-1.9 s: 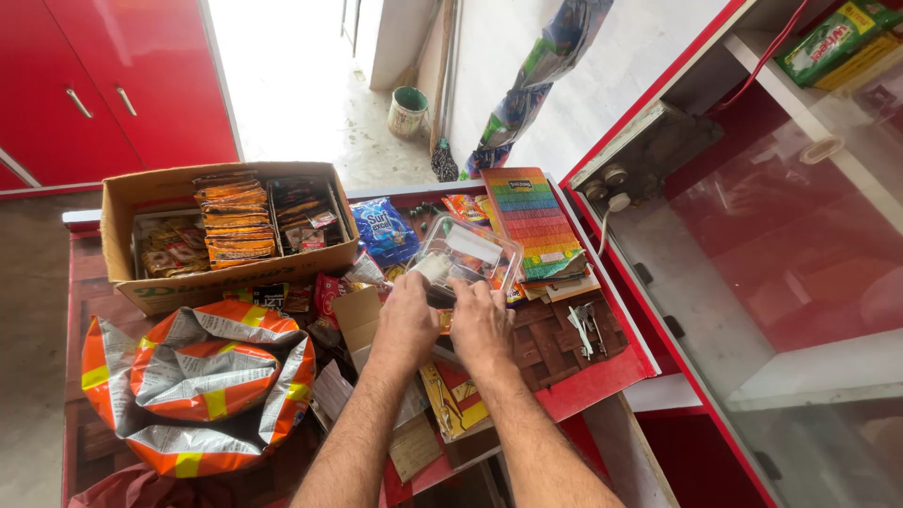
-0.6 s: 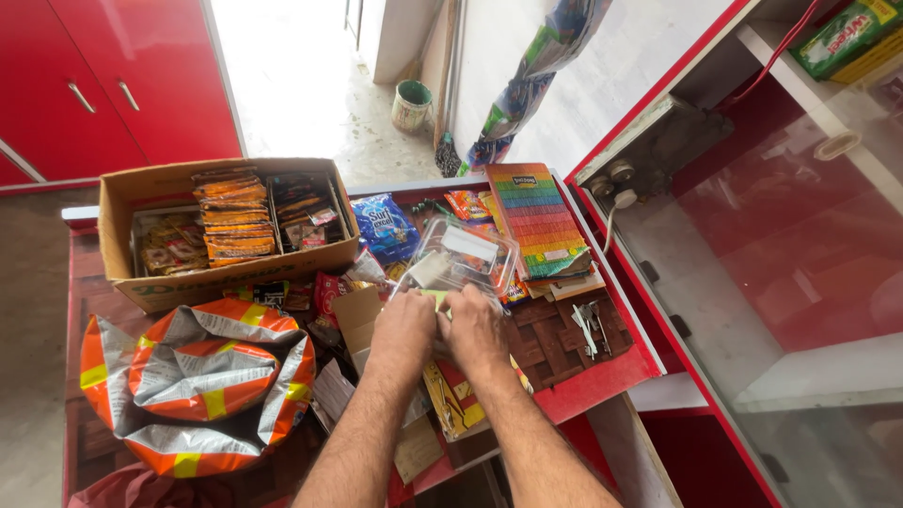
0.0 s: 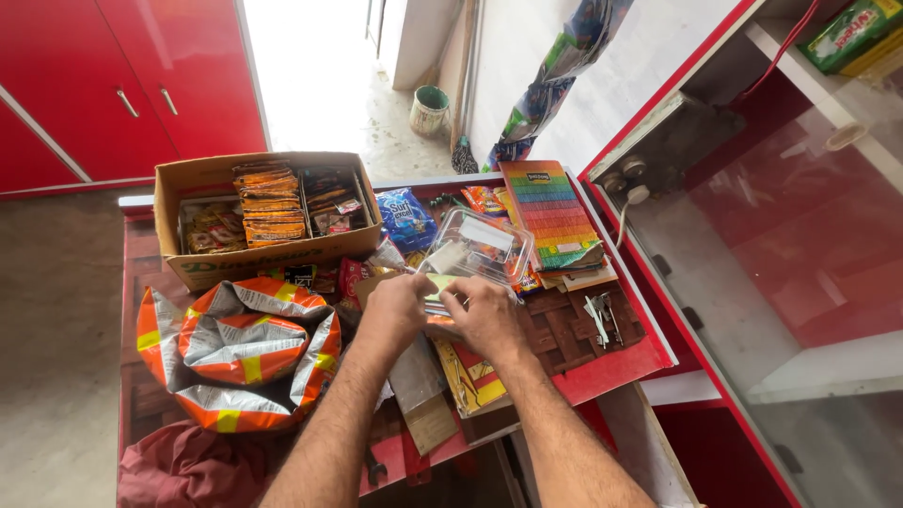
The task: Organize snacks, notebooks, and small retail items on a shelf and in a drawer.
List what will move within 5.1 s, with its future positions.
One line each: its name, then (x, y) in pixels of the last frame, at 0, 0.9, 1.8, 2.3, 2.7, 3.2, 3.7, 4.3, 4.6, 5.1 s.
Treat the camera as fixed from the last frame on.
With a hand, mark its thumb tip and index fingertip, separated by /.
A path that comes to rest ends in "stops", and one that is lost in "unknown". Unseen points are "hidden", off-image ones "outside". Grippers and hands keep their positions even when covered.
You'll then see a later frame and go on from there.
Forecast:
clear plastic hinged container: (471, 264) (464, 279) (468, 271) (547, 284) (571, 306) (573, 304) (587, 305) stops
small green patterned box: (440, 285) (445, 291) (446, 294) (521, 300) (547, 312) (546, 315) (545, 321) (559, 316) stops
left hand: (423, 294)/(432, 289) (421, 328)/(430, 321) (460, 343)/(460, 329) (535, 346)/(540, 334) (561, 357)/(559, 346) (560, 353)/(561, 340) (563, 344)/(559, 314) (503, 345)/(497, 314) (482, 357)/(474, 321) (481, 368)/(476, 335)
right hand: (444, 296)/(448, 290) (437, 364)/(444, 323) (484, 349)/(478, 344) (561, 353)/(563, 354) (573, 365)/(576, 364) (576, 356)/(573, 352) (576, 345)/(575, 318) (516, 357)/(515, 323) (494, 371)/(492, 328) (495, 355)/(484, 329)

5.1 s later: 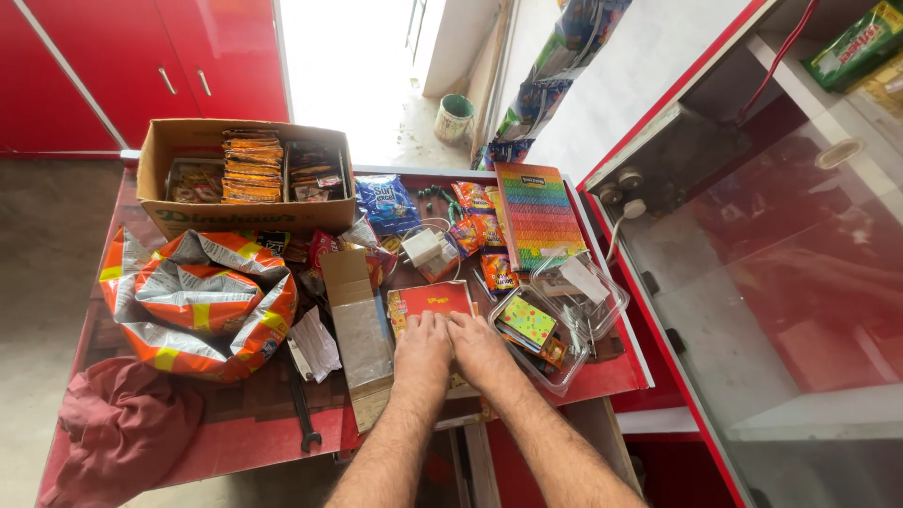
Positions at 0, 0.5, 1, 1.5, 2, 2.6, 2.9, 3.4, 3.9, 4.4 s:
left hand: (437, 361)/(436, 326) (437, 344)/(440, 318) (434, 350)/(433, 321) (433, 344)/(438, 327) (441, 355)/(444, 326) (444, 355)/(443, 323) (435, 351)/(443, 326) (325, 351)/(324, 342) (289, 351)/(292, 344) (322, 316)/(314, 308)
right hand: (453, 349)/(445, 322) (448, 342)/(444, 323) (445, 341)/(439, 322) (449, 343)/(443, 323) (452, 347)/(450, 329) (455, 345)/(450, 323) (454, 344)/(450, 328) (340, 356)/(333, 345) (313, 361)/(316, 349) (342, 318)/(351, 311)

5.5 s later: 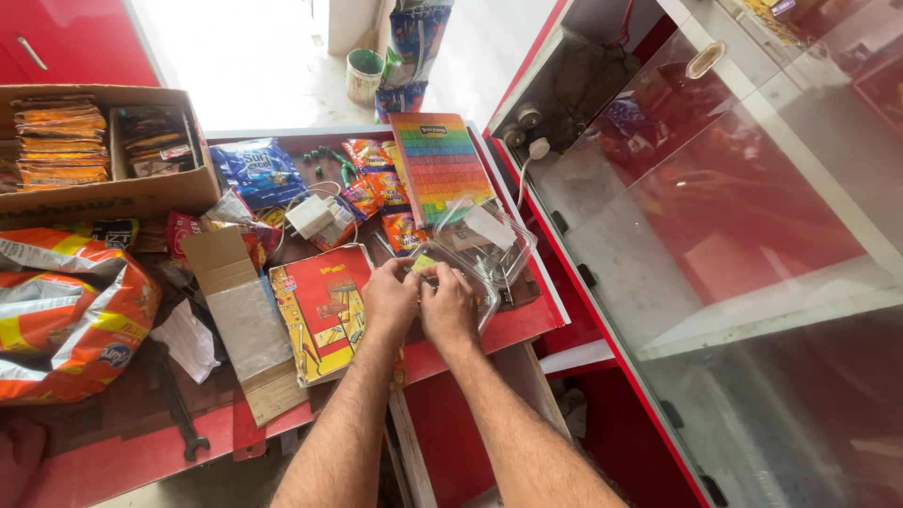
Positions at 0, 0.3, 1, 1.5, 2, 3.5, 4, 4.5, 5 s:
left hand: (415, 272)/(409, 261) (415, 270)/(412, 266) (400, 272)/(402, 266) (274, 297)/(277, 289) (238, 327)/(224, 309) (213, 284)/(205, 272) (183, 260)/(160, 259) (184, 265)/(204, 261) (179, 266)/(182, 264)
right hand: (424, 282)/(428, 274) (424, 282)/(426, 273) (407, 282)/(417, 273) (283, 305)/(281, 294) (246, 333)/(236, 307) (226, 317)/(209, 278) (205, 286)/(210, 266) (256, 277)/(230, 275) (244, 278)/(222, 275)

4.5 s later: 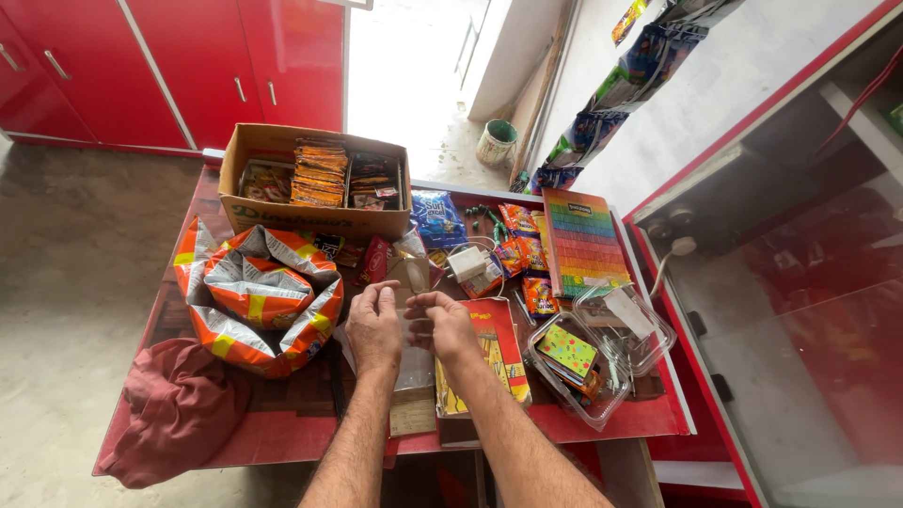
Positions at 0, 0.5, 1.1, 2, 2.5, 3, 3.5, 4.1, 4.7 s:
crumpled white paper: (343, 341) (343, 341) (343, 341) (343, 341) (352, 338) (361, 334) (370, 330) (380, 322) (338, 367)
dark-framed eyeglasses: hidden hidden hidden hidden hidden hidden (383, 299) (372, 298) (402, 305)
left hand: (385, 289)/(395, 289) (387, 290)/(384, 288) (381, 306)/(363, 283) (452, 340)/(448, 324) (377, 328)/(361, 311) (346, 324)/(335, 303) (357, 314)/(348, 294) (349, 290)/(348, 287) (380, 281)/(367, 262)
right hand: (429, 311)/(410, 305) (422, 310)/(406, 303) (390, 315)/(405, 289) (455, 342)/(456, 314) (394, 326)/(384, 314) (358, 323)/(363, 313) (364, 317)/(371, 304) (367, 297)/(368, 284) (406, 289)/(393, 280)

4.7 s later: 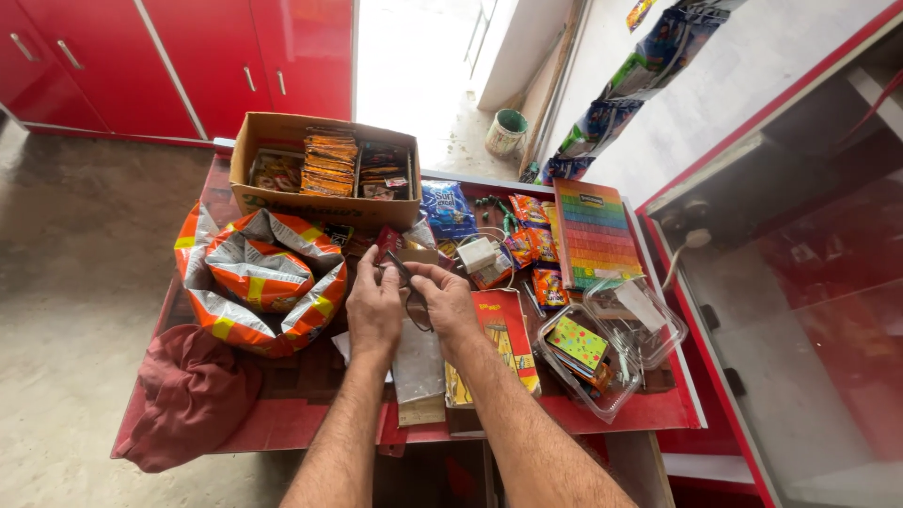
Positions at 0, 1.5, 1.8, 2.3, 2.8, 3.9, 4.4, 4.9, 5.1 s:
clear plastic hinged container: (610, 346) (610, 346) (610, 346) (610, 346) (610, 346) (627, 330) (624, 326) (634, 322) (625, 326)
dark-framed eyeglasses: (411, 292) (377, 320) stops
left hand: (390, 267)/(376, 248) (573, 339)/(571, 327) (569, 338)/(567, 334) (561, 337)/(564, 332) (563, 344)/(562, 335) (577, 332)/(580, 322) (615, 321)/(600, 282) (588, 305)/(582, 284) (567, 304)/(563, 292)
right hand: (415, 276)/(402, 267) (591, 368)/(601, 353) (582, 372)/(580, 364) (574, 349)/(578, 342) (564, 355)/(569, 346) (583, 343)/(586, 334) (617, 343)/(622, 323) (592, 323)/(593, 306) (572, 320)/(571, 310)

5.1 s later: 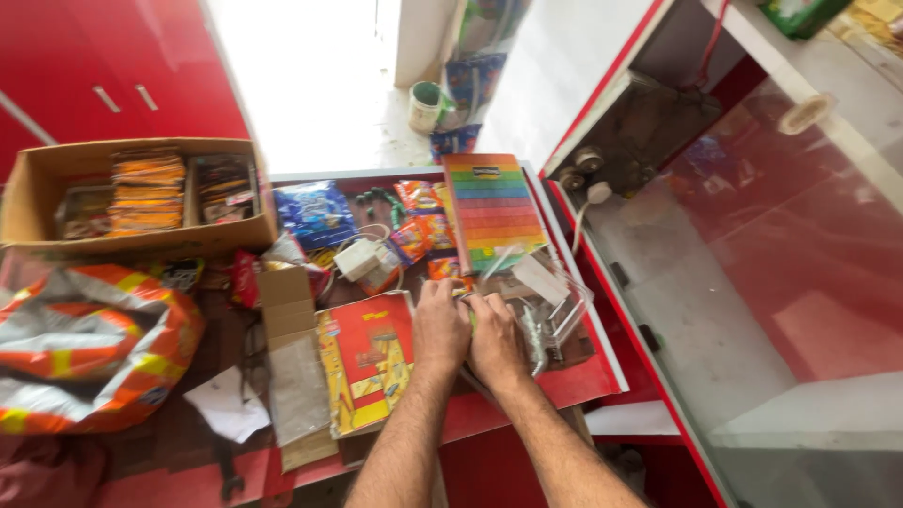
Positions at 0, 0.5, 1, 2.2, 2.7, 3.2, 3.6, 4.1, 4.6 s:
clear plastic hinged container: (525, 310) (505, 334) stops
flat brown cardboard strip: (296, 370) (296, 370) (296, 370) (298, 362) (265, 336) (238, 317) (277, 341) (280, 334) (269, 336)
clear plastic pouch: (299, 391) (299, 391) (299, 391) (303, 334) (268, 289) (233, 293) (269, 310) (295, 306) (294, 307)
left hand: (460, 299)/(456, 285) (360, 337)/(363, 327) (221, 401)/(228, 387) (271, 375)/(260, 348) (236, 323)/(241, 310) (204, 322)/(199, 305) (225, 337)/(232, 313) (230, 335)/(233, 302) (223, 331)/(224, 308)
right hand: (467, 315)/(465, 304) (369, 355)/(363, 338) (236, 421)/(232, 389) (312, 361)/(316, 329) (264, 360)/(256, 321) (299, 339)/(296, 313) (267, 320)/(295, 310) (325, 309)/(325, 306) (350, 290)/(344, 292)

